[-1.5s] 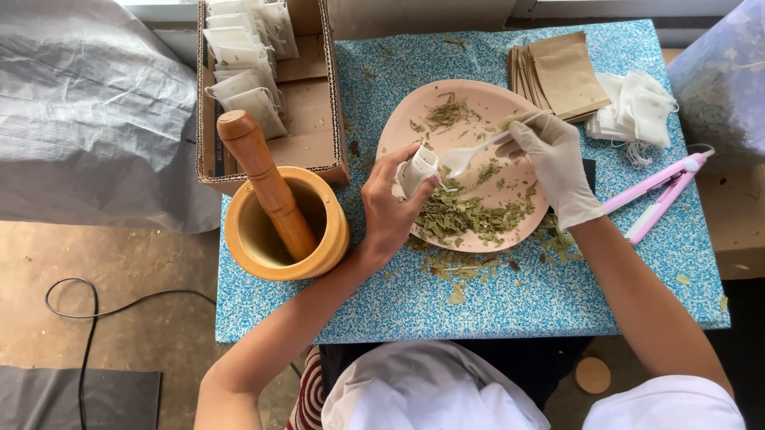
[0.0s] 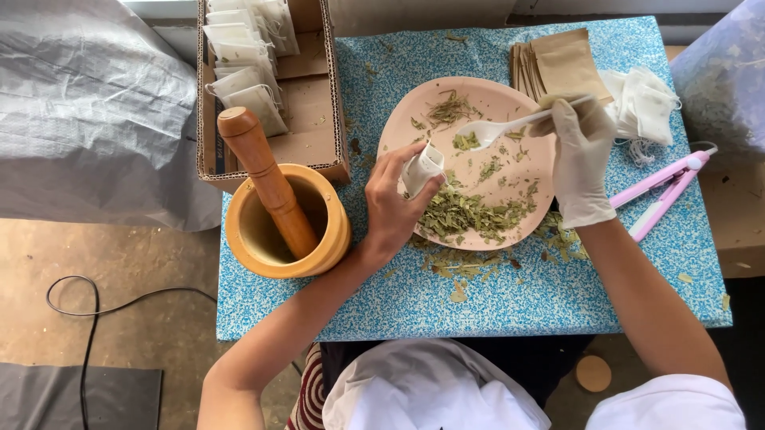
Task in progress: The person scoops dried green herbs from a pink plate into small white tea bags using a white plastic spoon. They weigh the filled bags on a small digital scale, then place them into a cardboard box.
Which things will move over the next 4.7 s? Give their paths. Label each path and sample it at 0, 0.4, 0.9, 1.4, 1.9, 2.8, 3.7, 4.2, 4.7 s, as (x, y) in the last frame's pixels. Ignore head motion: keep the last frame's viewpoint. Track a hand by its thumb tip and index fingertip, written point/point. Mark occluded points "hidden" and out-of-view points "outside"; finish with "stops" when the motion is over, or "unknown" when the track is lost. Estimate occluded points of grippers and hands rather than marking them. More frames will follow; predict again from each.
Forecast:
white plastic spoon: (516, 123) (491, 155) (484, 168) (494, 158) (498, 150) (515, 144) (476, 162) (521, 127) (499, 147)
right hand: (557, 99)/(544, 102) (515, 158)/(516, 151) (505, 145)/(493, 148) (514, 135)/(501, 141) (521, 129)/(509, 128) (537, 115)/(528, 119) (489, 147)/(484, 148) (555, 105)/(545, 111) (531, 148)/(520, 144)

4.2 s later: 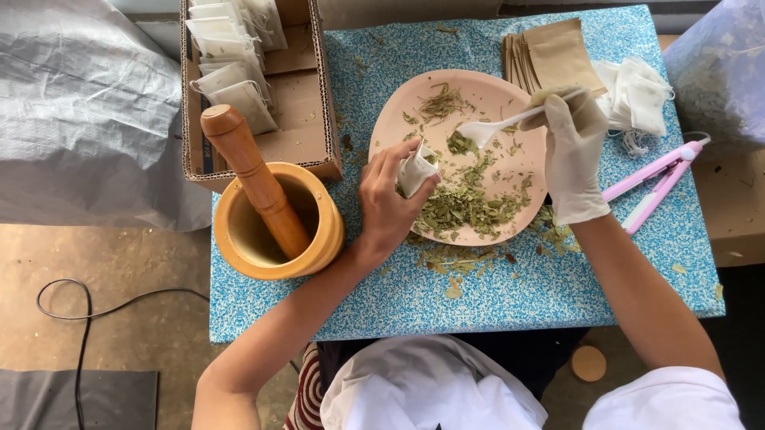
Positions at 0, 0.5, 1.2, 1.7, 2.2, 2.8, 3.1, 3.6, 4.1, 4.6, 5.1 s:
white plastic spoon: (514, 119) (491, 141) (475, 161) (464, 156) (480, 145) (486, 129) (470, 158) (499, 146) (479, 133) (492, 131) (481, 144)
small white drawstring tea bag: (416, 172) (415, 171) (405, 165) (403, 165) (402, 164) (403, 165) (403, 164) (404, 165) (404, 165) (406, 166) (411, 172)
left hand: (438, 176)/(418, 141) (437, 179)/(418, 144) (427, 170)/(400, 134) (425, 168)/(397, 135) (423, 166)/(394, 133) (425, 168)/(396, 135) (425, 168)/(396, 136) (424, 168)/(397, 136) (424, 169)/(399, 137) (427, 169)/(401, 138) (434, 177)/(407, 139)
right hand: (548, 97)/(538, 102) (524, 141)/(513, 137) (497, 135)/(484, 136) (480, 141)/(471, 140) (507, 124)/(495, 124) (513, 108)/(501, 111) (490, 131)/(480, 142) (519, 110)/(507, 117) (502, 117)/(494, 118) (522, 101)/(510, 107) (504, 144)/(500, 142)

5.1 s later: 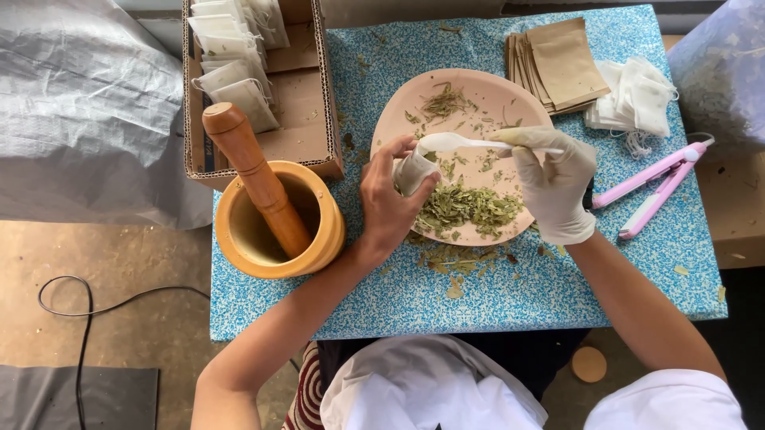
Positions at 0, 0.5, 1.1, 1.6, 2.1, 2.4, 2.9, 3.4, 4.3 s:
white plastic spoon: (484, 143) (469, 154) (515, 124) (483, 147) (491, 138) (504, 120) (494, 122) (481, 121) (446, 131)
small white drawstring tea bag: (414, 171) (404, 163) (403, 165) (403, 165) (409, 165) (414, 169) (409, 165) (400, 162) (386, 157)
left hand: (436, 176)/(410, 138) (427, 168)/(395, 133) (425, 168)/(395, 134) (426, 169)/(396, 134) (429, 172)/(403, 136) (434, 177)/(409, 138) (432, 174)/(404, 135) (422, 166)/(387, 131) (411, 156)/(369, 127)
right hand: (507, 143)/(503, 141) (487, 137)/(476, 140) (543, 100)/(531, 106) (506, 117)/(494, 126) (519, 108)/(506, 118) (542, 102)/(528, 111) (525, 114)/(515, 114) (509, 111)/(498, 110) (459, 114)/(450, 117)

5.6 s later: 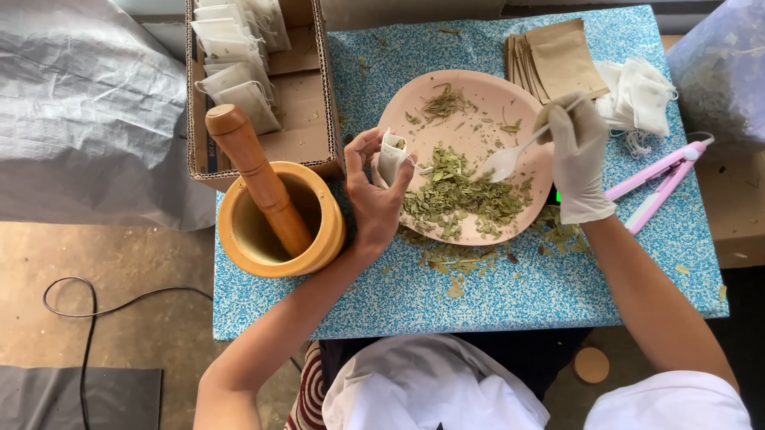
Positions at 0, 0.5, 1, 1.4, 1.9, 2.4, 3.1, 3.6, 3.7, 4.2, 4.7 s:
white plastic spoon: (526, 145) (480, 157) (517, 122) (493, 139) (502, 122) (482, 155) (509, 121) (472, 163) (489, 149) (506, 121) (488, 140)
small white drawstring tea bag: (392, 159) (394, 159) (412, 170) (413, 172) (412, 170) (411, 170) (412, 172) (406, 165) stops
left hand: (416, 157)/(377, 130) (420, 159)/(383, 132) (435, 176)/(409, 141) (434, 179)/(410, 140) (437, 175)/(408, 138) (436, 178)/(414, 144) (433, 176)/(414, 144) (427, 169)/(403, 139) stops
right hand: (555, 106)/(540, 116) (498, 135)/(492, 140) (556, 93)/(542, 107) (520, 137)/(510, 138) (543, 104)/(531, 110) (505, 143)/(499, 145) (547, 101)/(531, 108) (489, 134)/(481, 143) (511, 120)/(499, 127) (532, 102)/(517, 109) (508, 117)/(498, 125)

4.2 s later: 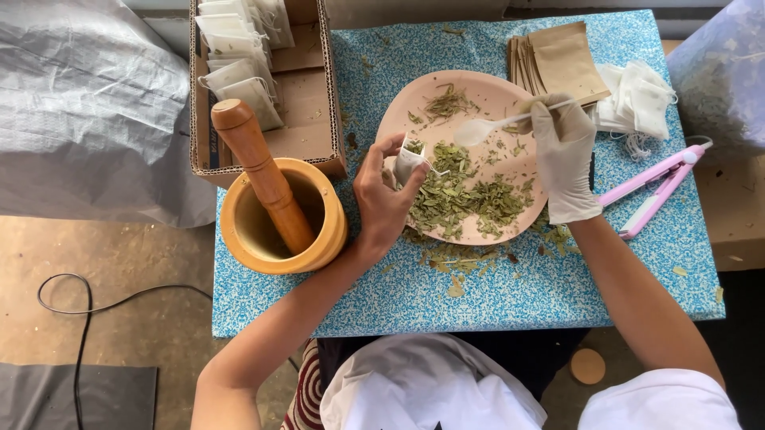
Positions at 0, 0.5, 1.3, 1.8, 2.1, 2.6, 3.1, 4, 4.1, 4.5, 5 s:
white plastic spoon: (509, 121) (491, 139) (504, 125) (483, 148) (501, 125) (475, 144) (493, 144) stops
small white drawstring tea bag: (408, 162) (408, 164) (416, 169) (414, 168) (414, 168) (409, 164) (445, 175) (453, 177) (452, 169) stops
left hand: (429, 166)/(403, 137) (429, 167)/(403, 136) (440, 177)/(416, 141) (438, 176)/(414, 140) (435, 174)/(412, 140) (398, 158)/(429, 142) (436, 179)/(457, 138) (443, 177)/(453, 144) (444, 175)/(454, 150) (443, 174)/(452, 158) (463, 196)/(448, 186)
right hand: (534, 103)/(519, 109) (511, 117)/(500, 125) (539, 105)/(520, 114) (502, 149)/(501, 146) (534, 112)/(518, 115) (487, 134)/(495, 118) (443, 170)/(446, 164) (454, 169)/(463, 164) (449, 165)/(457, 162) (450, 167)/(457, 158) (463, 159)/(471, 155)

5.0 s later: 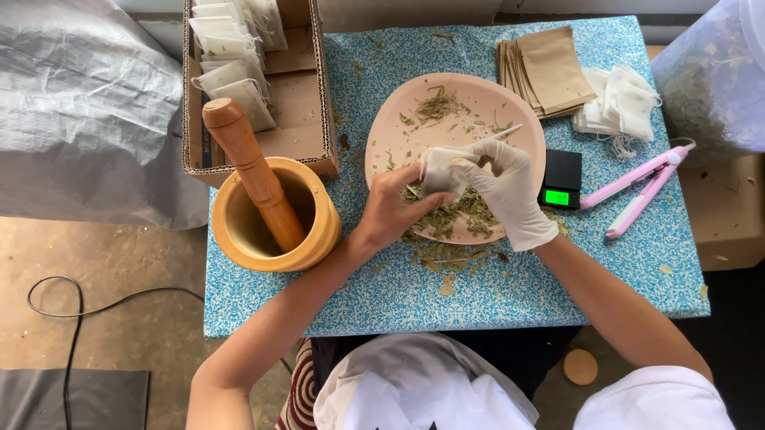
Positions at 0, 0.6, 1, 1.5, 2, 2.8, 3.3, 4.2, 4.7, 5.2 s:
white plastic spoon: (488, 140) (488, 140) (488, 140) (488, 140) (488, 140) (488, 140) (488, 140) hidden hidden (513, 124)
small white drawstring tea bag: (446, 171) (460, 166) (560, 162) (583, 165) (584, 165) (584, 165) (584, 165) (508, 148) (437, 152) (415, 141)
left hand: (454, 195)/(439, 186) (446, 169)/(445, 174) (548, 156)/(533, 163) (581, 147)/(569, 142) (562, 139)/(564, 134) (560, 148)/(557, 159) (573, 144)/(583, 151) (500, 169)/(486, 118) (435, 143)/(434, 153) (415, 139)/(413, 140)
right hand: (454, 160)/(461, 156) (474, 149)/(479, 139) (590, 150)/(601, 138) (612, 166)/(615, 159) (661, 173)/(644, 153) (647, 177)/(618, 195) (622, 157)/(625, 166) (525, 158)/(532, 146) (479, 155)/(477, 140) (522, 134)/(527, 112)

